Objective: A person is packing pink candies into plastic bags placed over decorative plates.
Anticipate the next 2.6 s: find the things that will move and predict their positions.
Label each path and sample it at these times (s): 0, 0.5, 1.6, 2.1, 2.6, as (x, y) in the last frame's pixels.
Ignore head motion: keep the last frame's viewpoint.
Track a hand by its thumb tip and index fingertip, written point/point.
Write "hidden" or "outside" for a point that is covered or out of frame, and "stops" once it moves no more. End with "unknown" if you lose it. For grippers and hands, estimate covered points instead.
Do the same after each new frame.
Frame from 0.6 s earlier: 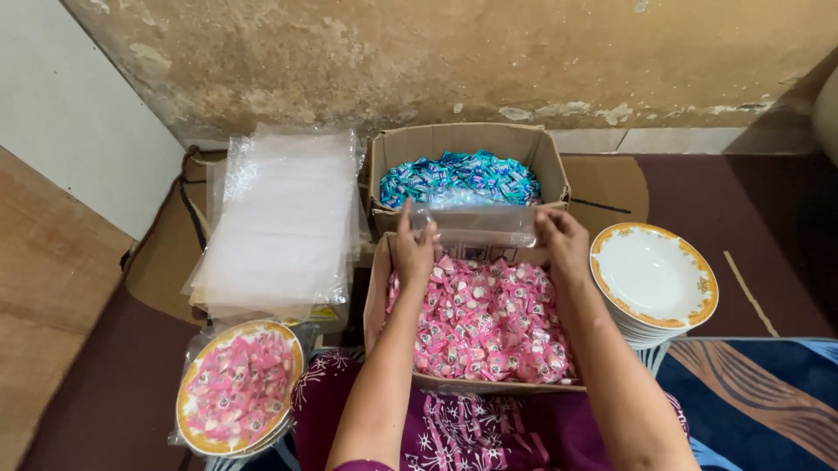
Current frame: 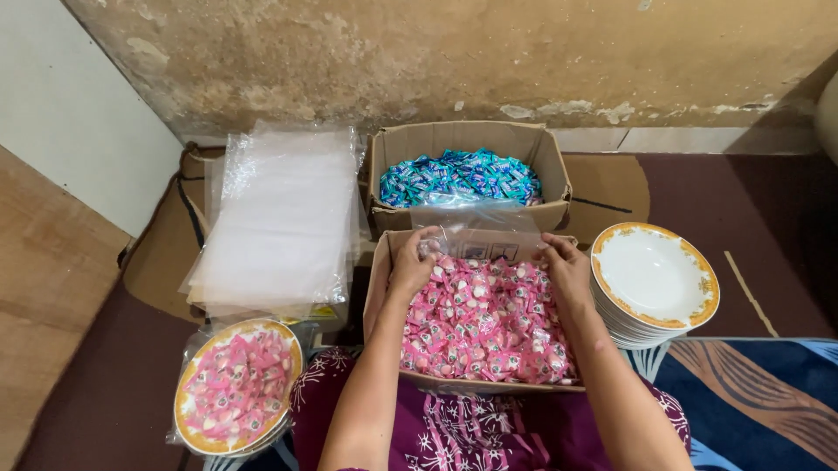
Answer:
clear plastic bag: (477, 225) (480, 222) (481, 214) (472, 214) (466, 207)
white plate with gold rim: (655, 275) (655, 275) (663, 274) (567, 303) (494, 268)
left hand: (434, 261)/(437, 230) (439, 241)/(441, 232) (438, 225)/(439, 218) (437, 224)/(437, 218) (429, 230)/(434, 223)
right hand: (540, 249)/(543, 236) (539, 251)/(542, 243) (713, 301)/(730, 305) (622, 281)/(621, 259) (528, 246)/(529, 221)

